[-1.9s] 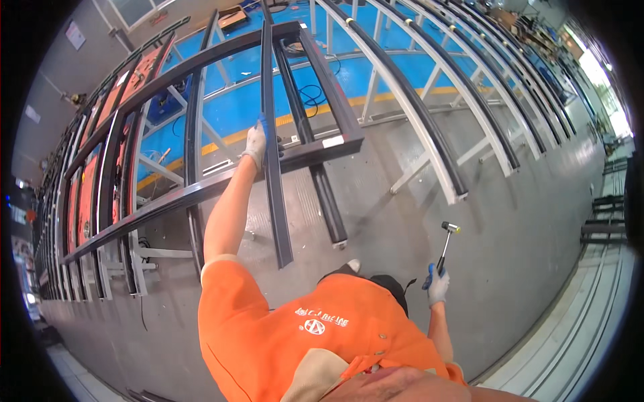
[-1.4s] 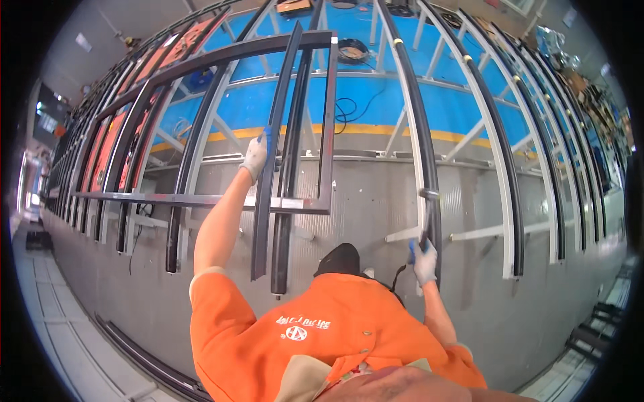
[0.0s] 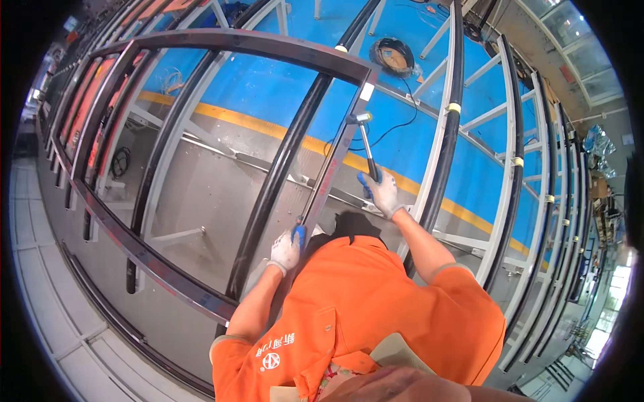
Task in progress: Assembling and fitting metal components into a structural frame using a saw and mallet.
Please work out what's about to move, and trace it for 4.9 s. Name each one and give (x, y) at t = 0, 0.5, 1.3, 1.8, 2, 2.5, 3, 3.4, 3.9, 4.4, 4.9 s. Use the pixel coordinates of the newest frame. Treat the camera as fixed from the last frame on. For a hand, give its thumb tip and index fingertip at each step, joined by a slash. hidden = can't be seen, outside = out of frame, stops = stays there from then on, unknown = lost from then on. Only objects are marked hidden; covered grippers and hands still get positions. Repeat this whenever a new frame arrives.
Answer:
long dark metal strip: (317, 191) (313, 213) (302, 235) (299, 224) (299, 224) (302, 220) (313, 184) (310, 159) (322, 153) (317, 157) (319, 187)
yellow-tipped mallet: (368, 153) (305, 157) (304, 165) (274, 271) (272, 273) (267, 241) (377, 110) (359, 110) (417, 109) (407, 98) (396, 96)
left hand: (299, 232)/(296, 232) (320, 233)/(301, 228) (306, 222)/(299, 222) (316, 196)/(314, 192) (313, 200)/(312, 195) (319, 212)/(318, 209) (303, 240)/(276, 239) (317, 157)/(312, 159) (351, 99)/(358, 90) (349, 113)/(356, 104) (348, 118)/(353, 112)
right hand: (363, 176)/(367, 179) (330, 166)/(331, 158) (323, 163)/(317, 162) (278, 255)/(271, 255) (279, 258)/(272, 255) (281, 225)/(273, 219) (390, 123)/(394, 121) (376, 113)/(378, 110) (420, 122)/(421, 125) (411, 112)/(413, 114) (402, 110)/(404, 113)

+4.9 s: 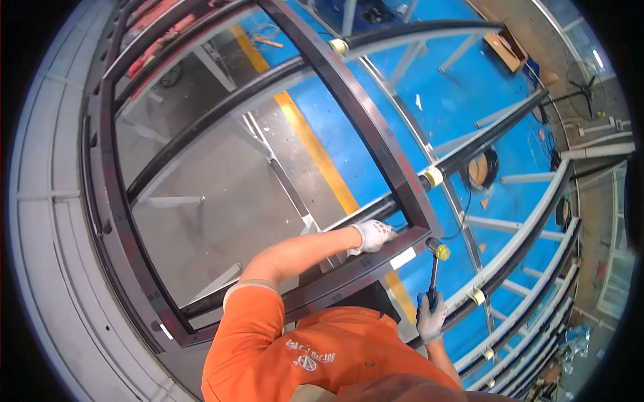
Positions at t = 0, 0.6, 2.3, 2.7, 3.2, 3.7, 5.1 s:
long dark metal strip: (307, 286) (308, 278) (299, 289) (294, 286) (279, 276) (356, 192) (539, 93)
yellow-tipped mallet: (434, 278) (435, 273) (382, 226) (323, 243) (301, 253) (490, 253) (562, 193)
left hand: (381, 242)/(391, 237) (385, 237)/(395, 232) (301, 304)/(288, 277) (291, 299)/(280, 284) (274, 305)/(262, 285) (332, 247)/(324, 229) (542, 101)/(533, 100)
right hand: (424, 298)/(423, 299) (423, 297)/(421, 295) (381, 257)/(382, 257) (343, 263)/(351, 254) (326, 274)/(331, 257) (472, 267)/(471, 263) (558, 193)/(555, 193)

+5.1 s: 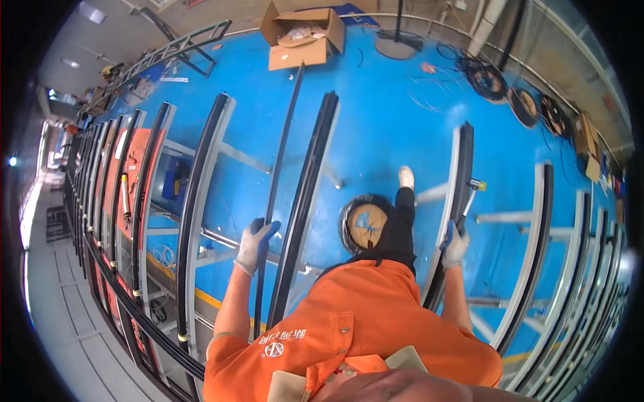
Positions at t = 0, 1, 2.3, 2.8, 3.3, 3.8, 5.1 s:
long dark metal strip: (270, 206) (274, 75) (140, 96) (117, 102) (108, 108) (100, 118) (111, 95)
yellow-tipped mallet: (466, 211) (399, 45) (208, 52) (133, 68) (140, 64) (120, 72) (123, 64)
left hand: (274, 228)/(273, 230) (286, 73)/(288, 84) (144, 92)/(147, 96) (120, 101)/(122, 102) (109, 108)/(110, 109) (101, 118)/(99, 122) (109, 97)/(110, 93)
right hand: (455, 224)/(452, 227) (389, 47)/(390, 50) (205, 55)/(211, 55) (131, 69)/(132, 71) (137, 64)/(139, 64) (117, 73)/(119, 71) (122, 66)/(123, 65)

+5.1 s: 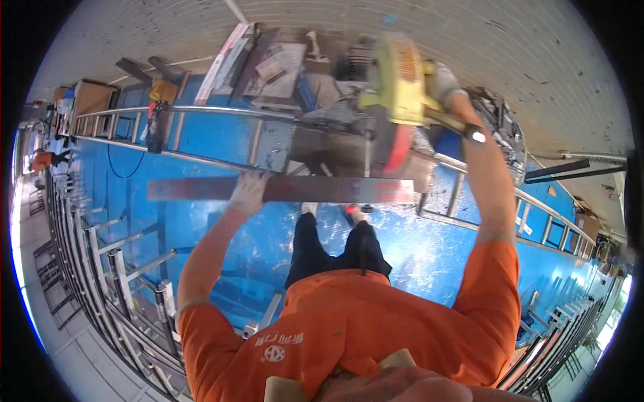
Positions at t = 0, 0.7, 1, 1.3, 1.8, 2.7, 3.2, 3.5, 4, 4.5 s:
long dark metal strip: (282, 189) (266, 142) (266, 134) (275, 132) (273, 130) stops
yellow-tipped mallet: (435, 78) (500, 115) (480, 125) (494, 132) (431, 232) (404, 235) (403, 233) (405, 233) (411, 234) (419, 231)
yellow miter saw head: (399, 92) (345, 77) (358, 82) (373, 104) (384, 148) (395, 160) (394, 161) (396, 159) (393, 158) (386, 154)
left hand: (265, 196)/(267, 172) (258, 150)/(265, 126) (257, 144)/(260, 119) (317, 166)/(327, 151) (337, 156)/(346, 147) (337, 154)/(346, 146) (342, 154)/(348, 147) (345, 157)/(348, 151) stops
right hand: (423, 79)/(418, 75) (486, 103)/(482, 101) (462, 124)/(472, 130) (468, 136)/(479, 139) (426, 224)/(431, 200) (400, 228)/(404, 217) (399, 226)/(405, 216) (401, 226)/(406, 215) (404, 224)/(405, 221) (412, 224)/(416, 211)

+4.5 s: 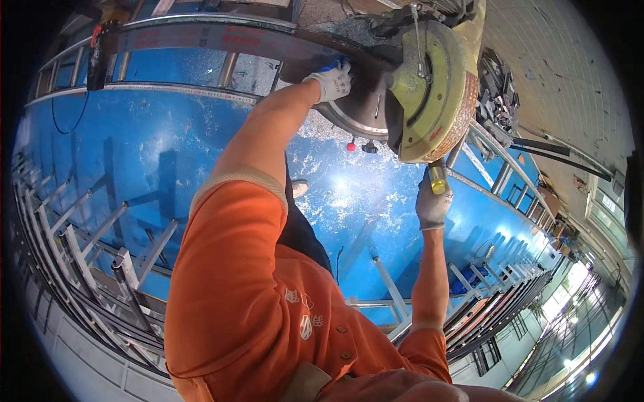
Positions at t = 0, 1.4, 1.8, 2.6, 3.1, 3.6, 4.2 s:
long dark metal strip: (250, 41) (257, 39) (254, 40) (231, 134) (383, 175) (489, 196) (524, 239)
yellow-tipped mallet: (437, 183) (411, 175) (509, 161) (448, 11) (493, 208) (477, 255) (445, 272)
yellow miter saw head: (435, 93) (424, 97) (495, 76) (466, 17) (539, 140) hidden hidden
left hand: (342, 84)/(342, 81) (341, 86)/(341, 82) (322, 79)/(332, 62) (211, 142)/(225, 114) (355, 178)/(364, 153) (476, 208)/(483, 189) (521, 242)/(526, 232)
right hand: (430, 174)/(435, 161) (410, 167)/(418, 151) (499, 153)/(497, 143) (443, 23)/(442, 19) (503, 194)/(499, 193) (485, 247)/(478, 247) (451, 267)/(447, 267)

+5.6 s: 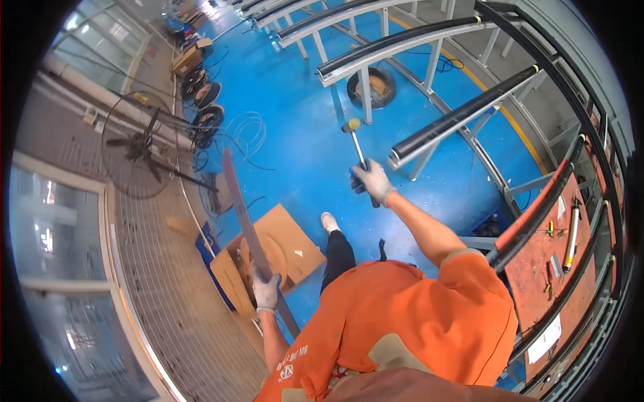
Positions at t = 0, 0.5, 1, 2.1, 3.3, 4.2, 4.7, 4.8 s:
long dark metal strip: (254, 246) (231, 92) (249, 36) outside (496, 7) (499, 19) stops
yellow-tipped mallet: (361, 158) (373, 89) (364, 81) (406, 7) (494, 12) (493, 19) stops
left hand: (277, 272)/(265, 263) (235, 103)/(231, 98) (247, 43)/(248, 42) (391, 3)/(399, 8) (493, 8)/(501, 13) (498, 16)/(498, 19) stops
right hand: (357, 169)/(360, 173) (358, 94)/(363, 99) (352, 84)/(359, 89) (396, 7)/(406, 9) (483, 7)/(487, 10) (487, 14)/(488, 18) stops

